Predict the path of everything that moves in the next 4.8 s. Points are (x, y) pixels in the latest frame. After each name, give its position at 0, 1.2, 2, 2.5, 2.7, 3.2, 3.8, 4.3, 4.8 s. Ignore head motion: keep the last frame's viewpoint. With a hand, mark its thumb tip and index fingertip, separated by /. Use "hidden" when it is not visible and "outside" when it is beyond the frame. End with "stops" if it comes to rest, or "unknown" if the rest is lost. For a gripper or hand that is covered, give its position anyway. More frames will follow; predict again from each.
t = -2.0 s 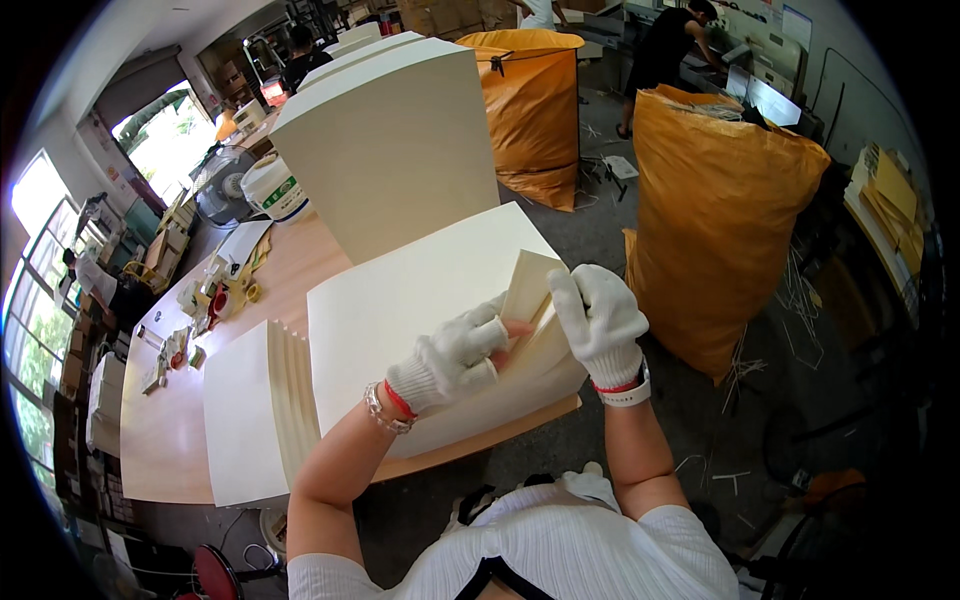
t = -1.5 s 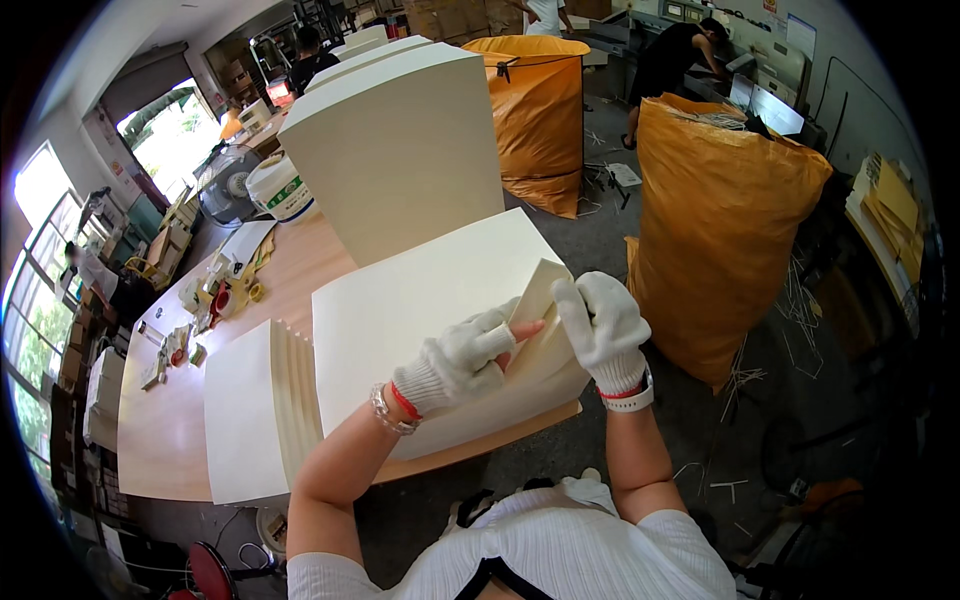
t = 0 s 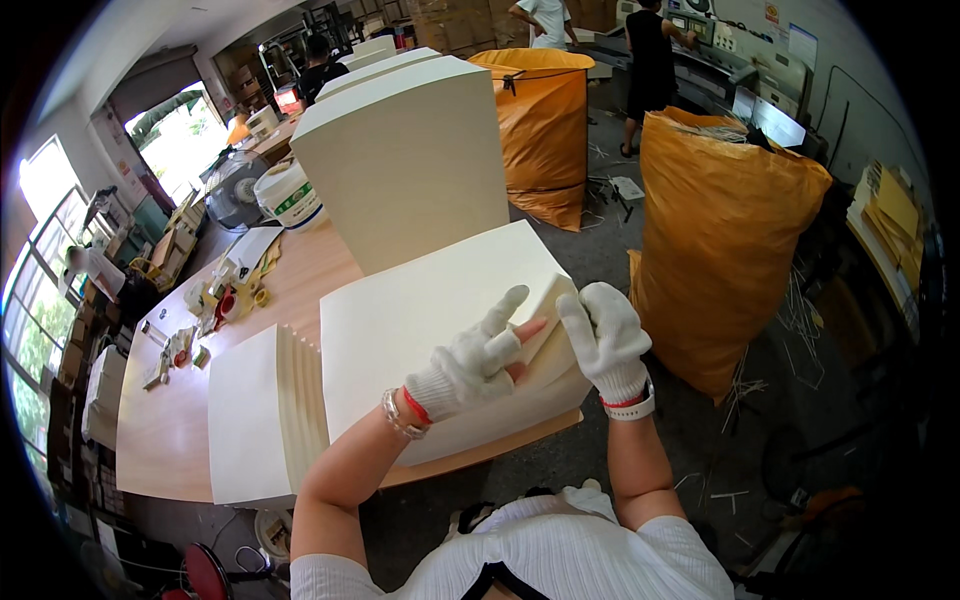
left hand: (513, 370)/(535, 340) (512, 369)/(533, 343) (510, 359)/(542, 310) (523, 379)/(520, 350) (524, 372)/(516, 352) (523, 376)/(531, 343) (521, 372)/(534, 344) (510, 368)/(526, 351) (507, 366)/(535, 349)
right hand: (570, 308)/(568, 300) (569, 302)/(577, 309) stops

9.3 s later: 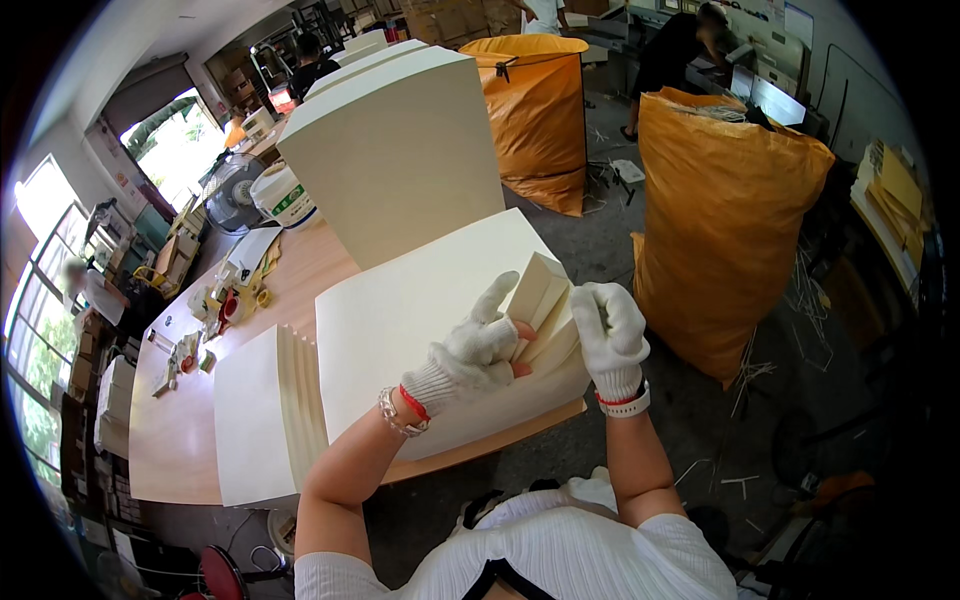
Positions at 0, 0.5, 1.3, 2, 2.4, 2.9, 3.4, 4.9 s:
batch of cream paper sheets: (435, 313) (429, 320) (200, 337) (247, 389) (250, 420) (249, 425) (250, 416) (250, 416)
left hand: (521, 370)/(523, 345) (526, 367)/(539, 320) (156, 357)/(133, 345) (240, 416)/(212, 385) (261, 502)/(246, 480) (262, 504)/(251, 495) (231, 491)/(230, 479) (446, 424)/(463, 395)
right hand: (573, 295)/(582, 301) (534, 370)/(528, 348) (419, 409)/(402, 374) (309, 435)/(312, 409) (318, 488)/(314, 445) (331, 495)/(312, 460) (322, 459)/(347, 420) (591, 331)/(601, 330)

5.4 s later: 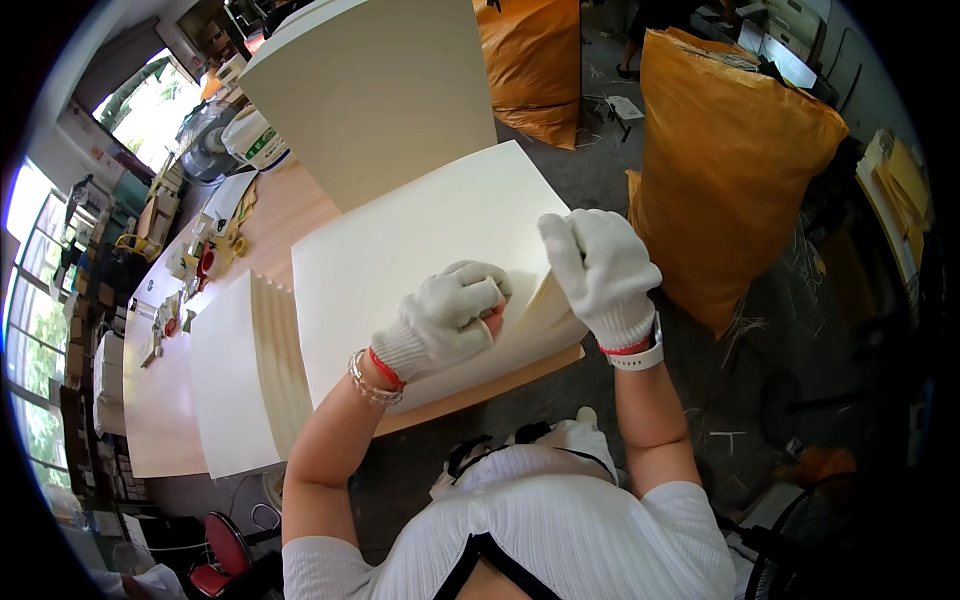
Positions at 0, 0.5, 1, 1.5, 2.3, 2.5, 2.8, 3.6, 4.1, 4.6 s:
left hand: (489, 317)/(487, 312) (502, 333)/(498, 291) (507, 326)/(516, 289) (507, 320)/(520, 289) (500, 321)/(521, 290) (511, 319)/(519, 288) (496, 318)/(518, 293) (500, 319)/(518, 291) stops
right hand: (553, 245)/(560, 233) (575, 251)/(570, 221) (576, 246)/(568, 219) (575, 246)/(567, 218) stops

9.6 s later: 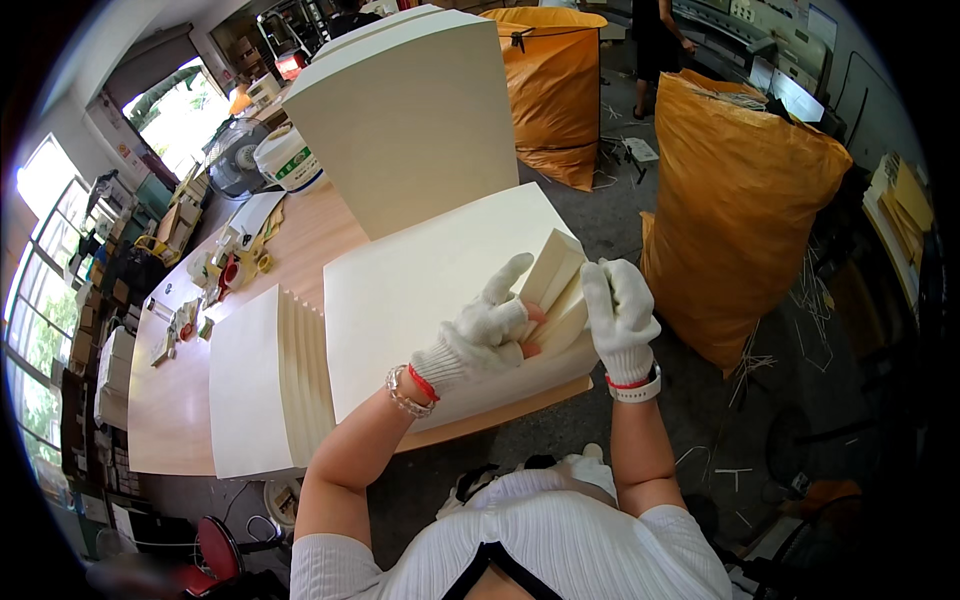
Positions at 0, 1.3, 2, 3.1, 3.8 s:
batch of cream paper sheets: (449, 291) (448, 290) (451, 288) (437, 294) (361, 273)
left hand: (524, 343)/(533, 324) (530, 350)/(536, 321) (532, 346)/(539, 318) (532, 342)/(554, 299) (429, 268)/(408, 193)
right hand: (586, 275)/(588, 278) (582, 270)/(593, 283) (585, 270)/(594, 283) (587, 305)/(590, 287) (566, 315)/(561, 300)

